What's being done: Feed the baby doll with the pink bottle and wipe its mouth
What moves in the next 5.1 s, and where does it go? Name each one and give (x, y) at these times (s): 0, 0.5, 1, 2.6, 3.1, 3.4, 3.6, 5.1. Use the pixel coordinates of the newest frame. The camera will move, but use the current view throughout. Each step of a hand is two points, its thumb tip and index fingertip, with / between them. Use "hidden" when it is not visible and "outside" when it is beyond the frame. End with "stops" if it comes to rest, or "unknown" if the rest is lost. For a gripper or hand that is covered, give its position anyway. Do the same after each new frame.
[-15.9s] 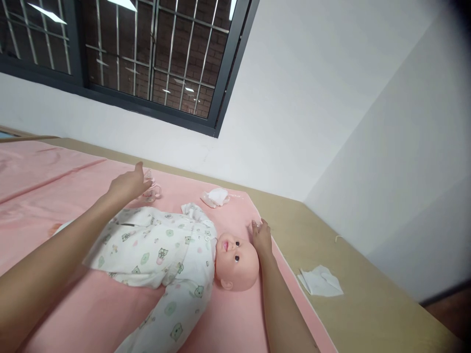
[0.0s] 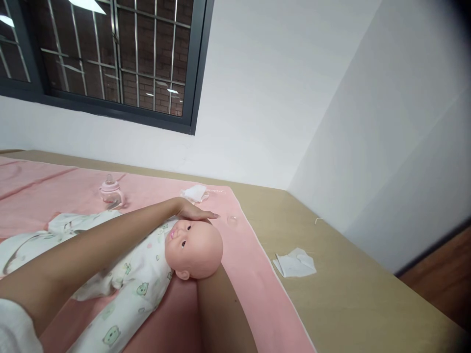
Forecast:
baby doll in white pajamas: (129, 263) (133, 261) (140, 259) (128, 252) stops
white tissue: (195, 192) (195, 192) (195, 192) (195, 192) (197, 192) (197, 197) (202, 197) (173, 242)
left hand: (219, 223)/(216, 239) (223, 225)/(216, 244) (221, 221)/(213, 230) unknown
right hand: (204, 213)/(200, 208) (207, 202)/(205, 201) (211, 204)/(209, 203) (204, 195)/(203, 194) (205, 192)/(203, 192) (200, 193)/(205, 192) (201, 191)/(204, 186) (200, 200)/(202, 194)

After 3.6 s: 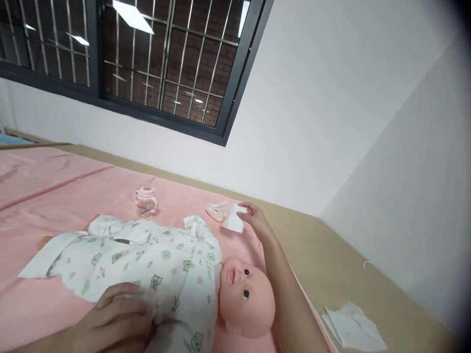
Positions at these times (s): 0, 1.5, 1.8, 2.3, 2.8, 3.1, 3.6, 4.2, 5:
white tissue: (234, 218) (214, 278) (216, 290) (212, 287) (215, 273) (218, 265) (219, 266) (219, 275) (219, 263)
right hand: (237, 212)/(238, 206) (235, 223)/(236, 215) (228, 234)/(230, 230) (230, 230)/(231, 230) (232, 228)/(230, 230) (232, 225)/(230, 230) stops

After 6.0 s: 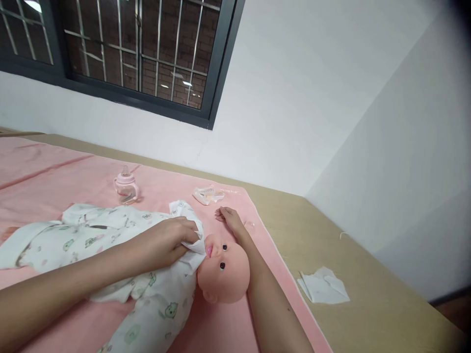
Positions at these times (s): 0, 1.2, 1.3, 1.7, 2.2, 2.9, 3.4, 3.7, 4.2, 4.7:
white tissue: (194, 248) (198, 243) (198, 242) (197, 255) (201, 254) (201, 245) (197, 225) (184, 197) (189, 197) (223, 202)
left hand: (179, 243)/(180, 257) (181, 237)/(186, 246) (181, 237)/(187, 246) (181, 246)/(199, 264) (181, 248)/(194, 263) (181, 239)/(194, 249) (185, 222)/(190, 229) (187, 215)/(187, 190) (185, 224)/(189, 202) (168, 185)/(170, 185)
right hand: (218, 206)/(217, 212) (220, 206)/(217, 212) (219, 206)/(217, 212) (220, 206)/(217, 212) (220, 206)/(217, 212) (220, 206)/(217, 212) (220, 204)/(217, 210) (221, 189)/(217, 190) (190, 208)/(185, 209) (232, 203)/(226, 198)

